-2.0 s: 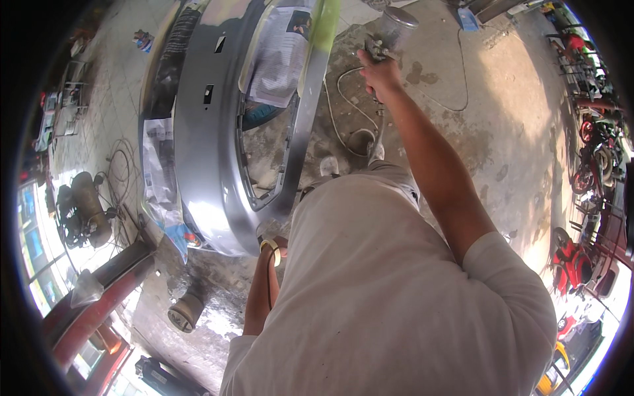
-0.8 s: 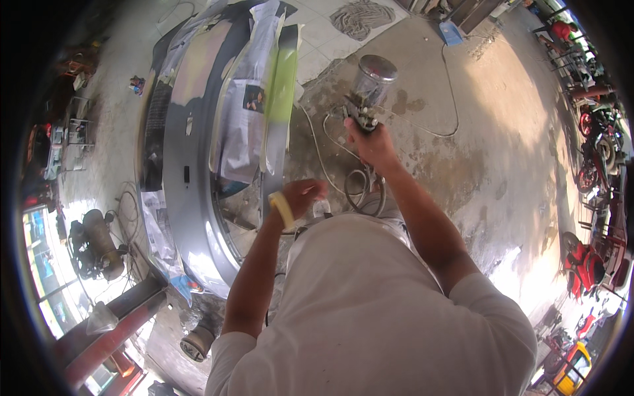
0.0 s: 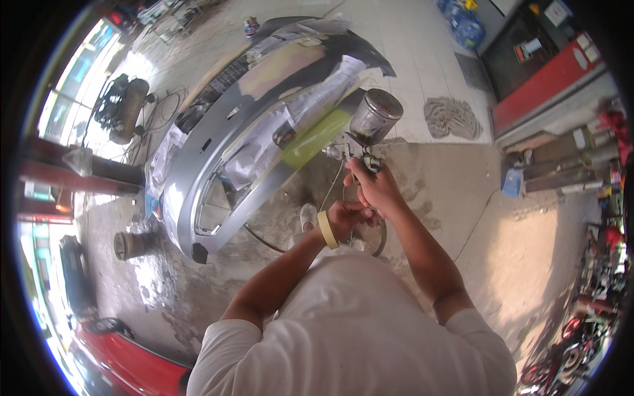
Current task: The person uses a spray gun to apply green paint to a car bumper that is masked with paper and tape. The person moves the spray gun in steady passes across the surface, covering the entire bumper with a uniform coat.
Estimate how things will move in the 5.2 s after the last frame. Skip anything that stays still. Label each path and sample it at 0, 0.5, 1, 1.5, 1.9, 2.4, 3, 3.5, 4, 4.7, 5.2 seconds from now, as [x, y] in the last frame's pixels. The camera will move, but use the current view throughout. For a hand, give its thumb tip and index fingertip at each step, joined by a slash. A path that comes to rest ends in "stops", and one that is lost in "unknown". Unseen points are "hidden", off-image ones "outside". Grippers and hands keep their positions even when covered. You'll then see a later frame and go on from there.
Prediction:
metal spray gun with paint cup: [367, 139] [317, 98] [316, 79] [311, 73] [299, 70] [319, 68] [293, 68] [294, 62] [339, 45] [284, 41] [315, 48]
long dark air hose: [382, 238] [361, 199] [314, 172] [311, 154] [307, 143] [319, 153] [301, 143] [303, 139] [340, 133] [300, 115] [329, 139]
left hand: [369, 212]/[375, 216] [360, 225]/[359, 221] [286, 126]/[285, 125] [259, 141]/[248, 131] [257, 199]/[245, 206] [260, 206]/[250, 217] [249, 216]/[244, 222] [254, 215]/[252, 219] [255, 223]/[255, 227] [244, 210]/[244, 214] [250, 231]/[251, 234]
right hand: [353, 160]/[353, 178] [305, 117]/[313, 133] [305, 92]/[310, 105] [301, 85]/[305, 99] [287, 84]/[296, 101] [306, 81]/[314, 92] [281, 83]/[291, 96] [282, 78]/[291, 91] [328, 53]/[334, 65] [276, 55]/[288, 66] [307, 59]/[316, 71]

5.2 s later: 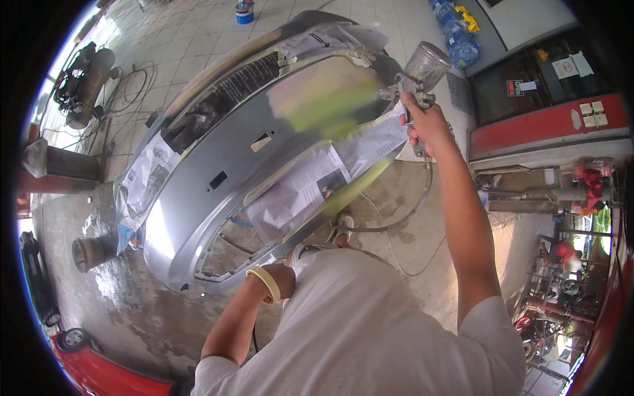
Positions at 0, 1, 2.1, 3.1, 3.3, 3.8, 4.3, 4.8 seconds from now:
metal spray gun with paint cup: [416, 83] [361, 91] [389, 56] [380, 47] [349, 44] [321, 32] [383, 18] [351, 16]
long dark air hose: [412, 211] [404, 224] [424, 216] [409, 209] [410, 212] [411, 184] [419, 152] [411, 147]
left hand: [284, 294]/[281, 293] [378, 269]/[382, 243] [386, 268]/[391, 259] [378, 263]/[385, 254] [379, 265]/[387, 257] [388, 247]/[391, 242] [395, 223]/[399, 214] [393, 215]/[395, 209]
right hand: [401, 94]/[403, 112] [353, 108]/[359, 122] [376, 66]/[382, 80] [360, 51]/[373, 63] [332, 57]/[347, 70] [305, 39]/[323, 55] [363, 15]/[375, 29] [336, 16]/[350, 37]

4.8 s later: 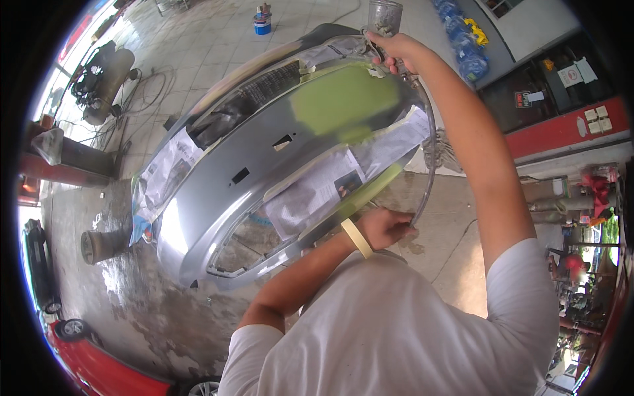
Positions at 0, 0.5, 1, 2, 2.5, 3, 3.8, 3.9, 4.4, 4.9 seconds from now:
metal spray gun with paint cup: [380, 35] [343, 57] [339, 85] [446, 335] [406, 277] [358, 159] [316, 125] [295, 115] [294, 88] [298, 91]
long dark air hose: [432, 170] [450, 216] [406, 233] [398, 380] [369, 365] [342, 281] [300, 254] [293, 250] [314, 239] [317, 242]
left hand: [410, 234]/[412, 229] [410, 273]/[412, 268] [387, 270]/[389, 263] [399, 363]/[402, 362] [374, 330]/[385, 330] [328, 289]/[345, 306] [290, 266]/[309, 291] [287, 261]/[308, 285] [299, 279]/[313, 282] [300, 283]/[314, 285]
right hand: [366, 33]/[378, 55] [335, 79]/[347, 82] [326, 105]/[333, 120] [429, 351]/[414, 349] [385, 297]/[375, 300] [326, 167]/[333, 179] [289, 136]/[301, 148] [273, 129]/[286, 141] [274, 102]/[291, 109] [275, 109]/[294, 117]

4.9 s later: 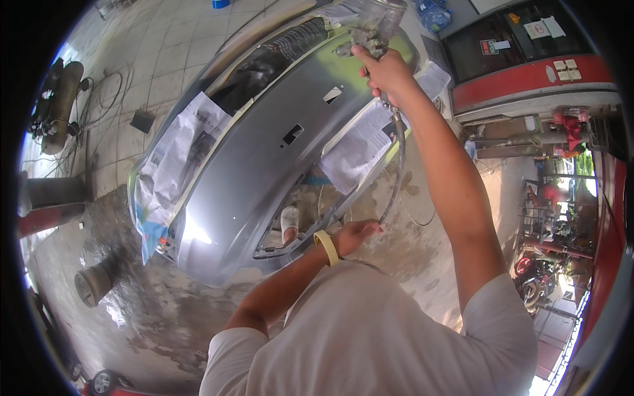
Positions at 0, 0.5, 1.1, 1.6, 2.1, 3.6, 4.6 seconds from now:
metal spray gun with paint cup: [371, 36] [406, 32] [438, 52] [348, 31] [271, 40] [355, 6] outside
long dark air hose: [400, 173] [405, 171] [430, 188] [370, 210] [335, 198] [389, 153] [398, 134]
left hand: [375, 225]/[380, 226] [381, 220]/[384, 222] [399, 231]/[397, 230] [368, 270]/[368, 260] [362, 264]/[364, 260] [392, 237]/[393, 238] [406, 237]/[387, 207]
right hand: [351, 50]/[358, 60] [380, 42]/[385, 54] [415, 61]/[415, 73] [323, 50]/[320, 67] [248, 67]/[254, 80] [334, 19]/[333, 33] outside/[326, 11]

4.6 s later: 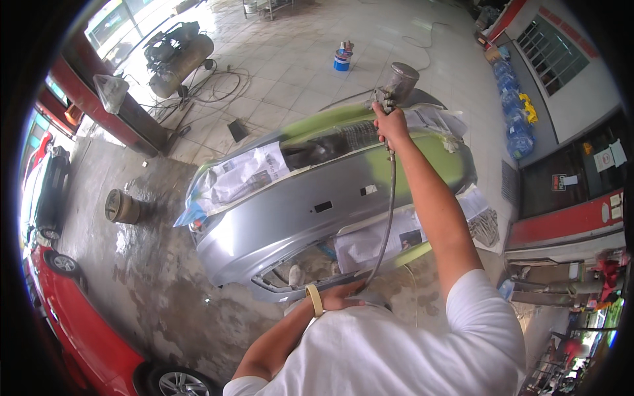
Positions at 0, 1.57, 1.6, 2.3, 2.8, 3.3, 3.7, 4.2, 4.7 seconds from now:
metal spray gun with paint cup: [392, 93] [301, 96] [299, 95] [280, 168] [181, 226] [135, 194] [135, 166] [164, 147] [200, 95]
long dark air hose: [389, 223] [370, 224] [366, 225] [248, 306] [166, 317] [134, 270] [133, 228] [128, 173] [164, 121]
left hand: [363, 304]/[365, 278] [369, 326]/[365, 290] [364, 329]/[361, 292] [231, 360]/[234, 356] [158, 343]/[157, 336] [124, 299]/[127, 295] [121, 241]/[124, 238] [135, 172]/[136, 173] [166, 103]/[166, 107]
right hand: [372, 104]/[377, 114] [287, 105]/[302, 116] [283, 105]/[298, 117] [258, 176]/[266, 181] [173, 232]/[176, 236] [124, 204]/[132, 198] [125, 172]/[132, 173] [156, 143]/[162, 147] [193, 90]/[195, 95]

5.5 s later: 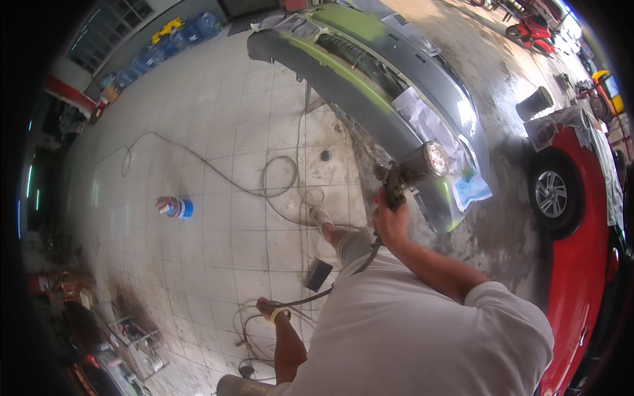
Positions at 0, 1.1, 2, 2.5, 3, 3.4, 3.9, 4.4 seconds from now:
metal spray gun with paint cup: [404, 175] [298, 42] [289, 17] [284, 20] [269, 24] [271, 24] stops
long dark air hose: [337, 284] [260, 147] [235, 96] [232, 59] [226, 54] [227, 51] stops
left hand: [262, 302]/[263, 303] [234, 156]/[235, 153] [225, 104]/[226, 104] [254, 48]/[258, 56] [243, 56]/[242, 61] [245, 52]/[243, 57] [248, 49]/[247, 55] [248, 48]/[248, 54]
right hand: [378, 194]/[378, 196] [283, 48]/[287, 60] [276, 22]/[278, 31] [272, 25]/[266, 37] [260, 25]/[256, 35] [261, 23]/[264, 32] [264, 21]/[263, 30] [263, 22]/[268, 29]

